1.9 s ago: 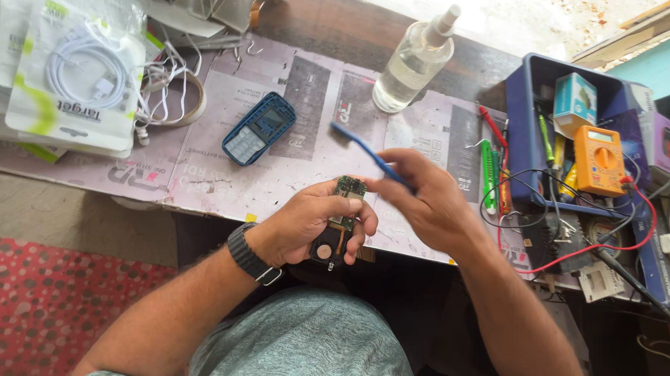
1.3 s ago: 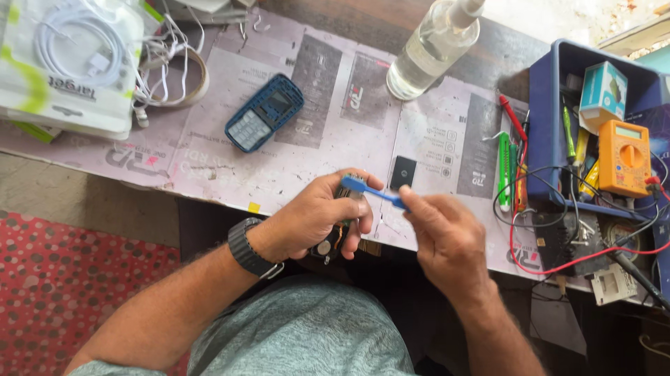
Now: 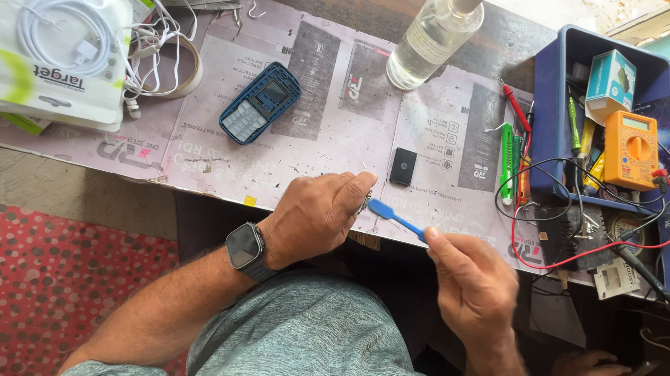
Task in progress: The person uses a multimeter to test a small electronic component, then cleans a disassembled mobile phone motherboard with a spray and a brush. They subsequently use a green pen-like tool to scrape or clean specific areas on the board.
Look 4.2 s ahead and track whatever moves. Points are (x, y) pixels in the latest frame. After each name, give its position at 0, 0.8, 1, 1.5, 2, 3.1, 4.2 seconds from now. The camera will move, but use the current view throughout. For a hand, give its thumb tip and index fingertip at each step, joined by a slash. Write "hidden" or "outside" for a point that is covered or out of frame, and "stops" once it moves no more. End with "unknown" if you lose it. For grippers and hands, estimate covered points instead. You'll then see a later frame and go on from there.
phone motherboard: (362, 205) (367, 203) (369, 202) (369, 203) (368, 203) (359, 175) (357, 165)
blue toothbrush: (415, 230) (410, 232) (410, 233) (409, 235) (411, 234) (418, 182) (393, 193)
left hand: (358, 203)/(371, 174) (362, 203)/(378, 175) (362, 204)/(378, 176) (361, 206)/(381, 175) (361, 205)/(380, 175) (352, 175)/(372, 145) (351, 171)/(365, 138)
right hand: (427, 248)/(428, 230) (430, 249)/(432, 231) (432, 249)/(434, 232) (428, 250)/(431, 234) (428, 250)/(432, 234) (421, 197)/(424, 178) (403, 201)/(402, 185)

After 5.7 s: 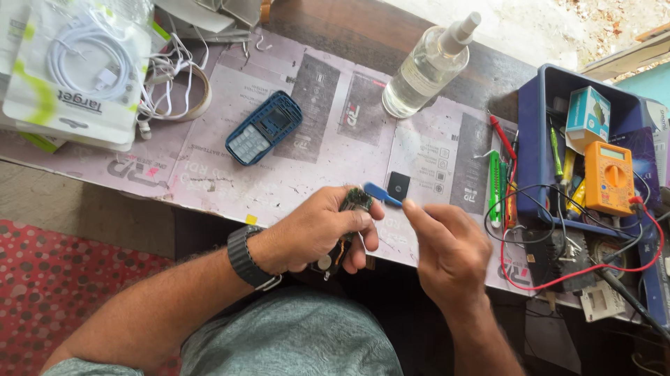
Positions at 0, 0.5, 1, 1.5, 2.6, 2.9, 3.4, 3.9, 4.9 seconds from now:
phone motherboard: (341, 232) (344, 241) (342, 245) (344, 246) (343, 249) (373, 238) (367, 252) (351, 234) (331, 198)
blue toothbrush: (403, 206) (398, 210) (400, 218) (410, 214) (471, 188) stops
left hand: (368, 216)/(379, 217) (370, 220)/(382, 223) (369, 226)/(381, 227) (369, 231)/(382, 236) (368, 245)/(381, 242) (371, 254)/(393, 253) (361, 258)/(386, 241) (354, 238)/(377, 219) (346, 206)/(361, 193)
right hand: (412, 223)/(404, 205) (415, 222)/(407, 205) (408, 229)/(402, 213) (422, 232)/(416, 216) (472, 202)/(478, 185) (436, 221)/(446, 206) (374, 246)/(384, 238) (478, 226)/(482, 214) (487, 174)/(491, 176)

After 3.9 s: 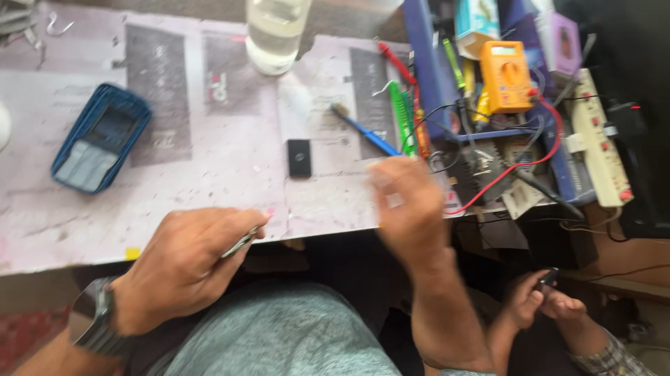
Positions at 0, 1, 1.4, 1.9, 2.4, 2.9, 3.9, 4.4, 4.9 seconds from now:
phone motherboard: (240, 243) (203, 209) (215, 207) (238, 216) (250, 229) (251, 232) (252, 235) (249, 237) (248, 238)
green tester screwdriver: hidden hidden hidden (402, 92) (356, 212) (332, 217) (330, 215) (328, 231) (330, 233)
left hand: (249, 245)/(264, 217) (227, 211)/(238, 190) (237, 209)/(249, 188) (255, 221)/(263, 201) (263, 228)/(266, 209) (254, 233)/(266, 208) (260, 234)/(268, 210) (258, 235)/(264, 213) (256, 235)/(262, 211)
right hand: (381, 179)/(379, 167) (382, 115)/(388, 116) (403, 109)/(406, 113) (397, 106)/(405, 87) (347, 218)/(369, 172) (307, 236)/(325, 198) (303, 234)/(322, 195) (297, 245)/(312, 213) (299, 247)/(306, 221)

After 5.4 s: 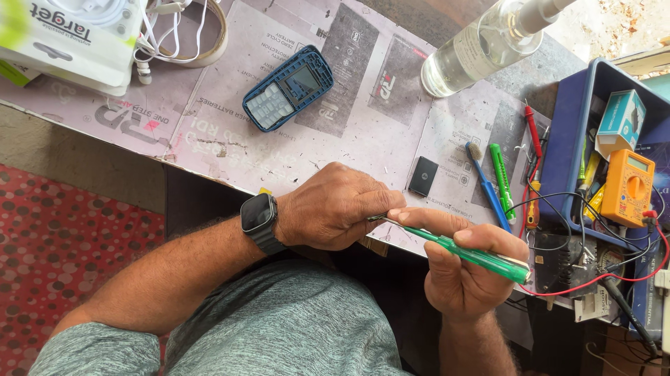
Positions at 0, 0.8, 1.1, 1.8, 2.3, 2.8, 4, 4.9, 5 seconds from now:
phone motherboard: (376, 217) (379, 227) (379, 227) (385, 224) (369, 217) (359, 194) (368, 194) (380, 201) (380, 201)
green tester screwdriver: (459, 249) (464, 260) (464, 258) (467, 260) (484, 233) (466, 223) stops
bright green utility knife: (502, 183) (502, 183) (502, 183) (502, 183) (502, 183) (499, 162) (430, 247) (453, 287) (449, 284)
left hand: (383, 221)/(405, 206) (385, 225)/(402, 206) (385, 223)/(400, 208) (388, 223)/(402, 201) (375, 214)/(387, 196) (385, 195)/(375, 172) (399, 201)/(370, 175) (402, 210)/(384, 181) (402, 209)/(383, 180)
right hand: (436, 246)/(465, 227) (445, 258)/(472, 237) (446, 257)/(470, 237) (451, 264)/(472, 242) (453, 240)/(474, 216) (500, 179)/(516, 186) (441, 272)/(438, 226) (423, 255)/(450, 256) (419, 253)/(443, 252)

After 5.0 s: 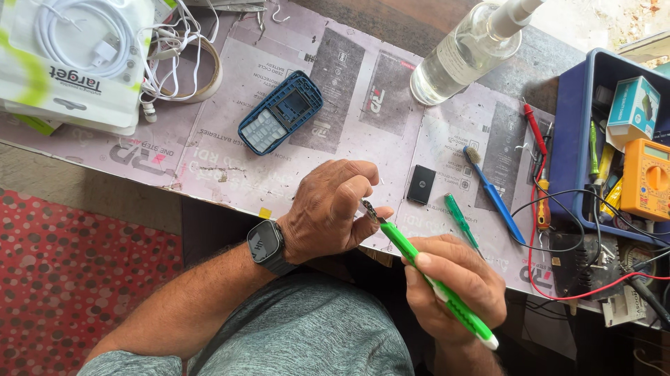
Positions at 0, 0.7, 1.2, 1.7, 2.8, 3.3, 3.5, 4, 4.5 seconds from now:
right hand: (409, 256)/(427, 252) (408, 261)/(421, 250) (411, 259)/(410, 244) (406, 250)/(413, 240) (403, 257)/(415, 249) (403, 260)/(415, 249) (402, 259)/(413, 248) stops

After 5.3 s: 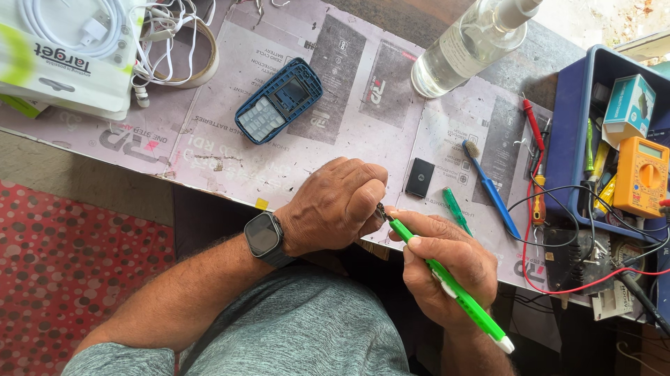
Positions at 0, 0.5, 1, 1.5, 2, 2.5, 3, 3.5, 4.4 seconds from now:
phone motherboard: (380, 211) (373, 209) (364, 209) (362, 206) (367, 210) (367, 215) (352, 216) (345, 203) (371, 205)
green tester screwdriver: (460, 218) (460, 218) (460, 218) (461, 216) (429, 231) (450, 241) (457, 244) (457, 213) (457, 213)
bright green utility knife: (450, 284) (481, 293) (509, 151) (509, 151) (509, 151) (509, 151) (509, 151) (509, 151) (437, 241)
left hand: (386, 213)/(380, 192) (387, 213)/(375, 193) (389, 212)/(372, 188) (373, 205)/(373, 184) (374, 210)/(394, 175) (378, 209)/(396, 182) (372, 206)/(389, 181) (368, 199)/(379, 181) (390, 212)/(400, 194)
right hand: (406, 245)/(418, 241) (434, 250)/(455, 241) (515, 165)/(504, 152) (463, 221)/(467, 201) (428, 236)/(451, 212) (434, 240)/(462, 220) (420, 237)/(433, 221) (496, 168)/(512, 160) (448, 278)/(451, 247)

